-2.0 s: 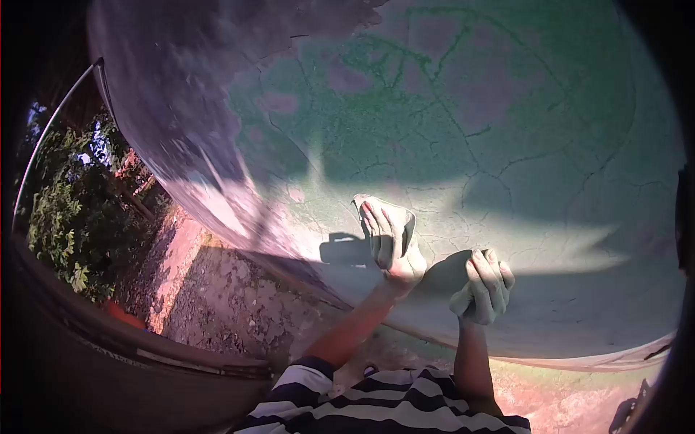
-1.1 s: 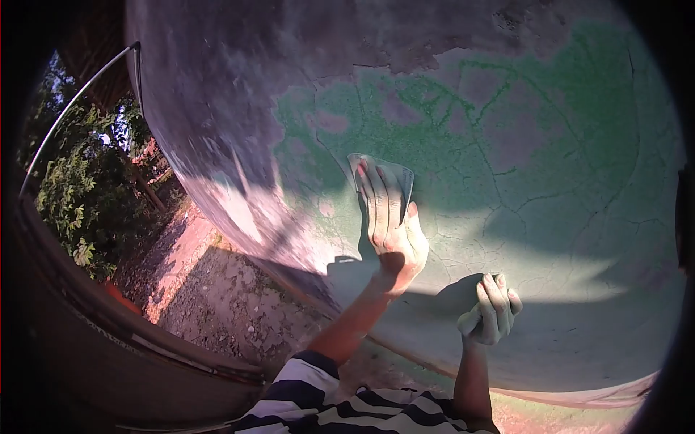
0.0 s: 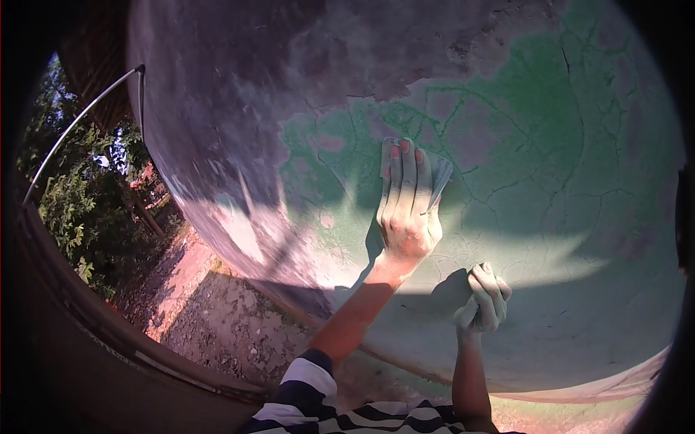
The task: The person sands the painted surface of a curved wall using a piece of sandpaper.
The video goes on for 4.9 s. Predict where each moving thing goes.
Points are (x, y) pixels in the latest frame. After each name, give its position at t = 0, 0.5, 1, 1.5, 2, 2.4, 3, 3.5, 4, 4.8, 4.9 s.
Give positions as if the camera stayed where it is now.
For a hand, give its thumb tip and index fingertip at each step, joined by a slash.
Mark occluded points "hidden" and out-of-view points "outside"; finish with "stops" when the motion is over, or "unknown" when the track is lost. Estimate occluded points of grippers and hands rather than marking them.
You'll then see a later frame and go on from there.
folded piece of sandpaper: (416, 171) (404, 127) (444, 172) (400, 178) (335, 146) (340, 193) (356, 232) (336, 248) (351, 260) (336, 271) (338, 271)
left hand: (425, 183)/(412, 145) (430, 147)/(418, 104) (460, 196)/(455, 156) (425, 199)/(411, 165) (367, 180)/(358, 158) (363, 206)/(348, 184) (374, 240)/(355, 221) (352, 253)/(338, 239) (359, 266)/(345, 249) (346, 275)/(336, 264) (347, 279)/(336, 264)
right hand: (480, 291)/(471, 278) (505, 278)/(510, 258) (501, 289)/(505, 285) (501, 279)/(502, 273) (498, 280)/(501, 273) (499, 281)/(501, 274) (457, 284)/(460, 278) (394, 269)/(404, 260) (400, 263)/(403, 253) (371, 260)/(380, 252) (371, 260)/(382, 251)

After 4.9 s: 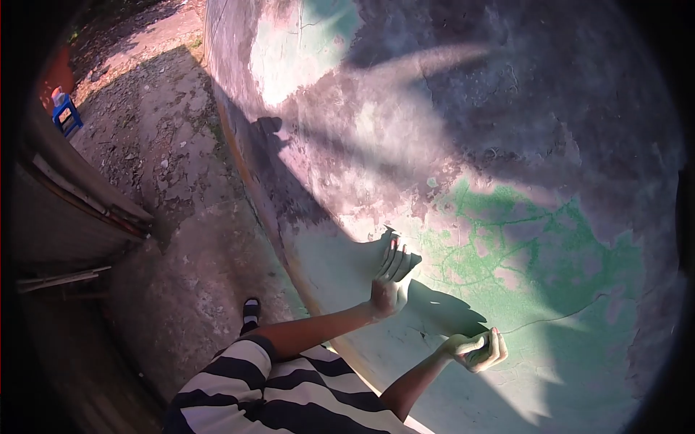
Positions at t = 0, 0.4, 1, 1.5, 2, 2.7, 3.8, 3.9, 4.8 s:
folded piece of sandpaper: (400, 255) (406, 259) (418, 227) (408, 235) (415, 246) (450, 264) (427, 275) (427, 273) (438, 225)
left hand: (402, 272)/(407, 249) (405, 275)/(417, 251) (408, 241)/(424, 218) (398, 256)/(411, 231) (401, 261)/(425, 244) (432, 276)/(459, 261) (413, 283)/(439, 273) (411, 277)/(438, 269) (438, 243)/(445, 214)

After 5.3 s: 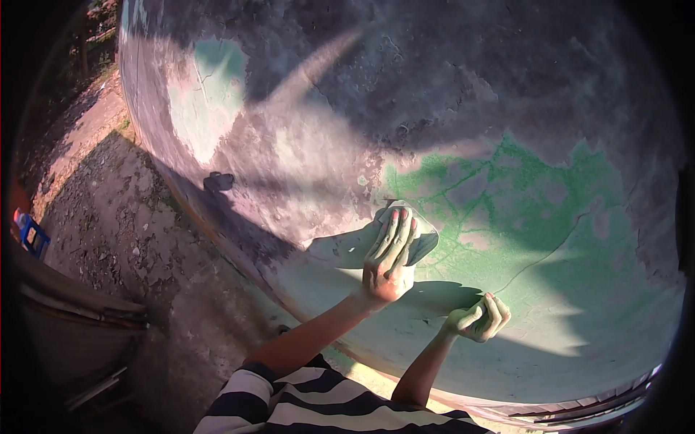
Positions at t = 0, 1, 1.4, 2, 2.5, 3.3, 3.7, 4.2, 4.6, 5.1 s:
folded piece of sandpaper: (407, 231) (398, 229) (372, 231) (371, 175) (382, 171) (381, 195) (394, 238) (399, 250) (378, 200) (432, 251)
left hand: (411, 246)/(409, 217) (398, 241)/(402, 209) (378, 247)/(377, 218) (377, 201)/(372, 162) (382, 195)/(387, 155) (389, 216)/(389, 180) (399, 254)/(401, 226) (416, 261)/(405, 236) (405, 227)/(398, 203) (451, 275)/(444, 250)
right hand: (482, 305)/(486, 298) (481, 310)/(486, 302) (482, 309)/(486, 303) (485, 307)/(487, 302) (485, 306)/(488, 299) (481, 307)/(486, 301) (482, 306)/(485, 300) (478, 310)/(483, 302) (517, 343)/(518, 337) (517, 339)/(518, 334)

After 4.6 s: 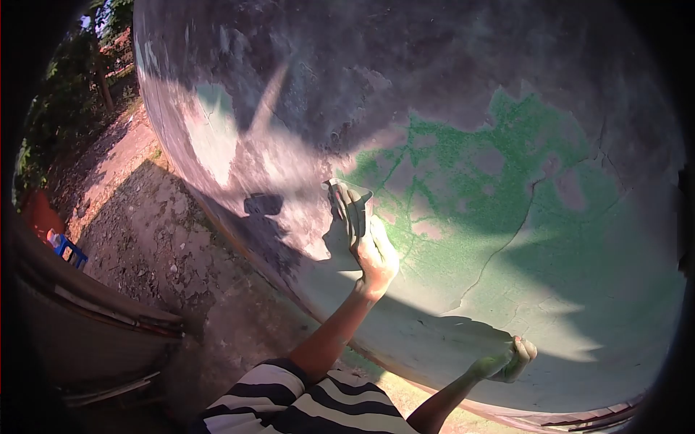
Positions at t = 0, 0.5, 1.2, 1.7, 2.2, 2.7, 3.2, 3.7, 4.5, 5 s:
folded piece of sandpaper: (350, 203) (402, 247) (473, 306) (476, 310) (458, 306) (465, 302) (383, 231) (372, 216) (324, 173) (327, 175)
left hand: (377, 225)/(371, 203) (426, 271)/(416, 246) (474, 315)/(476, 294) (483, 321)/(480, 299) (471, 317)/(465, 297) (467, 314)/(471, 292) (400, 244)/(389, 220) (399, 236)/(386, 210) (351, 179)/(337, 153) (353, 187)/(343, 159)
right hand: (510, 346)/(513, 339) (512, 342)/(514, 336) (528, 361)/(529, 356) (523, 362)/(524, 358) (523, 366)/(524, 359) (524, 368)/(525, 359) (526, 365)/(528, 358) (519, 362)/(518, 356) (466, 316)/(471, 306) (466, 315)/(472, 308)

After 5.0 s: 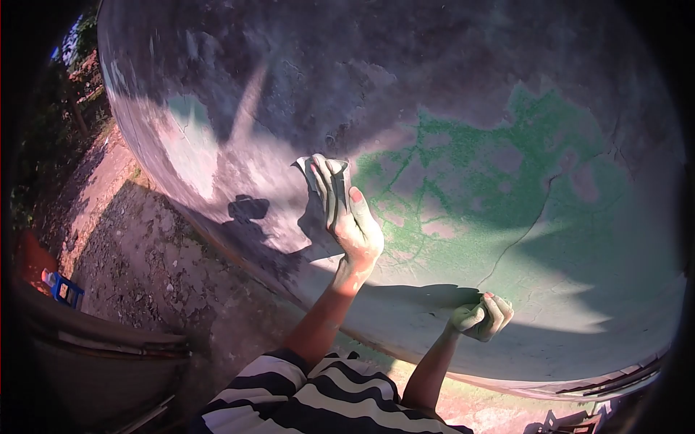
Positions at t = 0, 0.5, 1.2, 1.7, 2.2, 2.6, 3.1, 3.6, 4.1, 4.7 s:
folded piece of sandpaper: (325, 182) (330, 184) (339, 209) (313, 203) (282, 184) (281, 177) (293, 173) (362, 205) (380, 204) (316, 137)
left hand: (355, 192)/(339, 163) (363, 191)/(342, 160) (362, 220)/(347, 191) (337, 214)/(327, 199) (312, 197)/(304, 183) (321, 205)/(307, 187) (341, 202)/(326, 174) (385, 219)/(375, 184) (397, 224)/(394, 191) (351, 175)/(334, 150)

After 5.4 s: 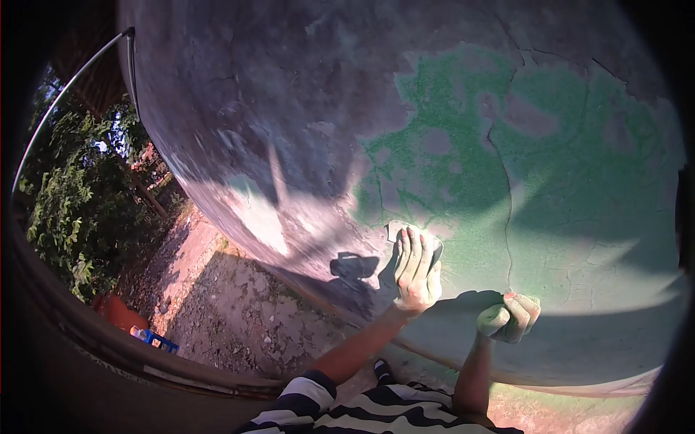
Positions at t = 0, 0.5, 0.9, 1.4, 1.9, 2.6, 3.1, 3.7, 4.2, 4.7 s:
folded piece of sandpaper: (415, 245) (462, 275) (405, 239) (395, 226) (355, 191) (425, 221) (417, 174) (365, 52) (399, 20) (434, 74)
left hand: (436, 261)/(424, 233) (468, 288)/(473, 264) (430, 252)/(414, 227) (425, 235)/(403, 208) (385, 197)/(369, 170) (451, 237)/(433, 205) (431, 188)/(421, 154) (427, 90)/(401, 50) (505, 103)/(482, 50) (470, 95)/(445, 73)
right hand: (507, 308)/(508, 300) (510, 309)/(509, 300) (505, 310)/(504, 304) (520, 312)/(518, 305) (516, 316)/(514, 303) (511, 314)/(509, 305) stops

